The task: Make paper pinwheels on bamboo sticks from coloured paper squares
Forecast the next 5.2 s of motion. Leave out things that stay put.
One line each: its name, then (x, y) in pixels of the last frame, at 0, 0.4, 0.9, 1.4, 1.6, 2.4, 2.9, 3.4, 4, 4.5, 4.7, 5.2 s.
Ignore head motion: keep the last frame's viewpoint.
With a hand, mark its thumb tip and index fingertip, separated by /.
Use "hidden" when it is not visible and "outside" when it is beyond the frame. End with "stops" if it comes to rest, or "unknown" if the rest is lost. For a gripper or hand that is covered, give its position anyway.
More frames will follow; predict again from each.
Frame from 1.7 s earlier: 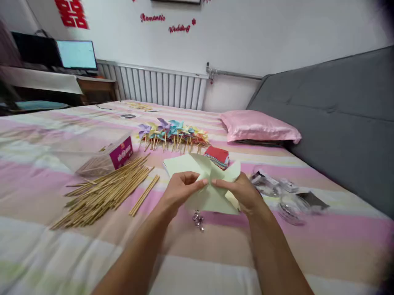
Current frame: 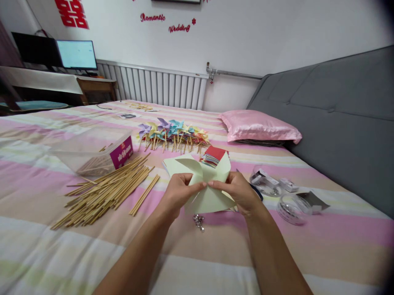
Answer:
pale green paper pinwheel: (207, 183) (193, 177) (185, 173) (188, 173) (189, 173) (195, 167) (198, 168) (194, 166) (179, 163) (183, 166) stops
silver thumbtack: hidden hidden hidden hidden hidden hidden hidden hidden hidden hidden (197, 209) (197, 197)
left hand: (211, 184)/(206, 186) (194, 173)/(192, 174) (186, 170)/(185, 167) (189, 170)/(188, 167) (191, 169)/(187, 170) (196, 169)/(194, 169) (199, 174)/(196, 176) (195, 168)/(193, 168) (180, 164)/(177, 165) (184, 167)/(182, 168) stops
right hand: (208, 183)/(207, 180) (214, 170)/(221, 154) (199, 198)/(184, 190) (192, 196)/(187, 195) (191, 188)/(190, 188) (201, 173)/(202, 177) (201, 174)/(202, 177) (200, 174)/(201, 176) (199, 231)/(197, 215) (201, 215)/(197, 219) (201, 206)/(196, 209) (203, 194)/(196, 193)

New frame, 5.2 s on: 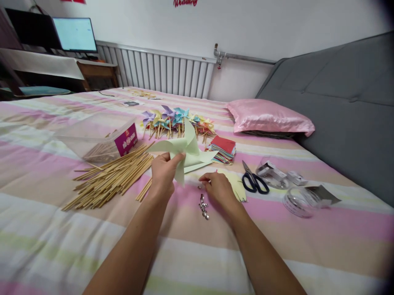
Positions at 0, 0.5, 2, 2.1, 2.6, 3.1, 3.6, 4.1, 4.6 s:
pale green paper pinwheel: (187, 153) (186, 154) (188, 154) (187, 154) (188, 154) (190, 154) (202, 158) (205, 158) (207, 158)
silver thumbtack: (201, 186) (199, 185) (201, 184) (202, 185) (202, 186) (220, 160) (204, 167) (207, 165) (208, 165)
left hand: (186, 154)/(184, 155) (187, 154)/(185, 155) (188, 155)/(185, 157) (188, 155)/(185, 157) (188, 155)/(185, 158) (191, 155)/(189, 156) (205, 162)/(204, 165) (210, 165)/(208, 166) (209, 163)/(208, 166)
right hand: (207, 183)/(200, 182) (203, 185)/(198, 186) (206, 184)/(201, 184) (207, 183)/(201, 184) (208, 188)/(202, 187) (223, 163)/(221, 162) (206, 168)/(204, 167) (210, 165)/(209, 165) (211, 164)/(211, 168)

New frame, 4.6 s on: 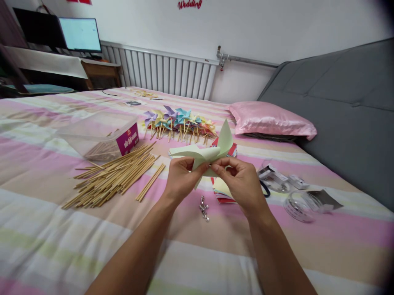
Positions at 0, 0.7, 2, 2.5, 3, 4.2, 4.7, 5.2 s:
left hand: (211, 165)/(210, 168) (212, 167)/(210, 171) (210, 165)/(210, 169) (211, 165)/(210, 162) (212, 166)/(211, 162) (211, 167)/(207, 161) (211, 168)/(209, 162) (211, 167)/(211, 160)
right hand: (213, 166)/(213, 169) (213, 165)/(217, 168) (213, 165)/(212, 165) (212, 164)/(213, 165) (212, 164)/(214, 166) (213, 166)/(214, 166) (212, 165)/(215, 166) (211, 166)/(220, 153)

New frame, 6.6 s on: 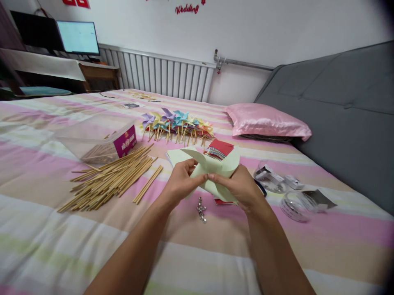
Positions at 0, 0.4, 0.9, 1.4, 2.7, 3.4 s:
pale green paper pinwheel: (211, 172) (221, 170) (218, 162) (224, 185) (241, 212) (242, 213)
left hand: (213, 177)/(212, 166) (209, 165)/(204, 163) (185, 158)/(185, 163) (181, 184)/(184, 181) (93, 189)/(93, 193) (96, 189)/(94, 191)
right hand: (207, 174)/(208, 163) (213, 169)/(214, 159) (217, 164)/(219, 159) (219, 188)/(220, 185) (235, 219)/(235, 216) (235, 218)/(235, 216)

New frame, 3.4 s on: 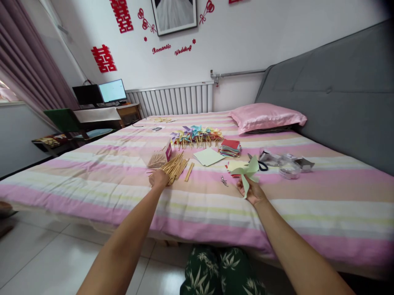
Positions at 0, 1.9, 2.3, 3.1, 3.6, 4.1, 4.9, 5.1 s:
bamboo stick: hidden hidden hidden hidden hidden hidden (166, 167) (178, 165)

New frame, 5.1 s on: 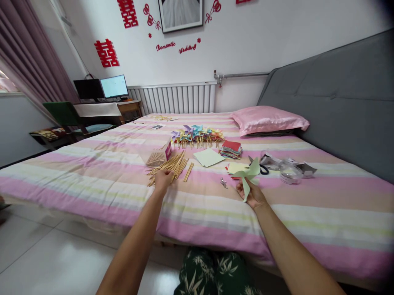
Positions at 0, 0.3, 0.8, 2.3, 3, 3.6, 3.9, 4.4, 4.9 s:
pale green paper pinwheel: (247, 175) (248, 176) (251, 177) (212, 168) (219, 167) (215, 169) (215, 168) stops
bamboo stick: (178, 164) (200, 160) (222, 172) (203, 157) (205, 169) (206, 167) stops
right hand: (243, 178)/(243, 178) (243, 178)/(244, 178) (244, 177)/(246, 179) (211, 170)/(206, 167) (217, 165)/(216, 166) (215, 162)/(212, 162) stops

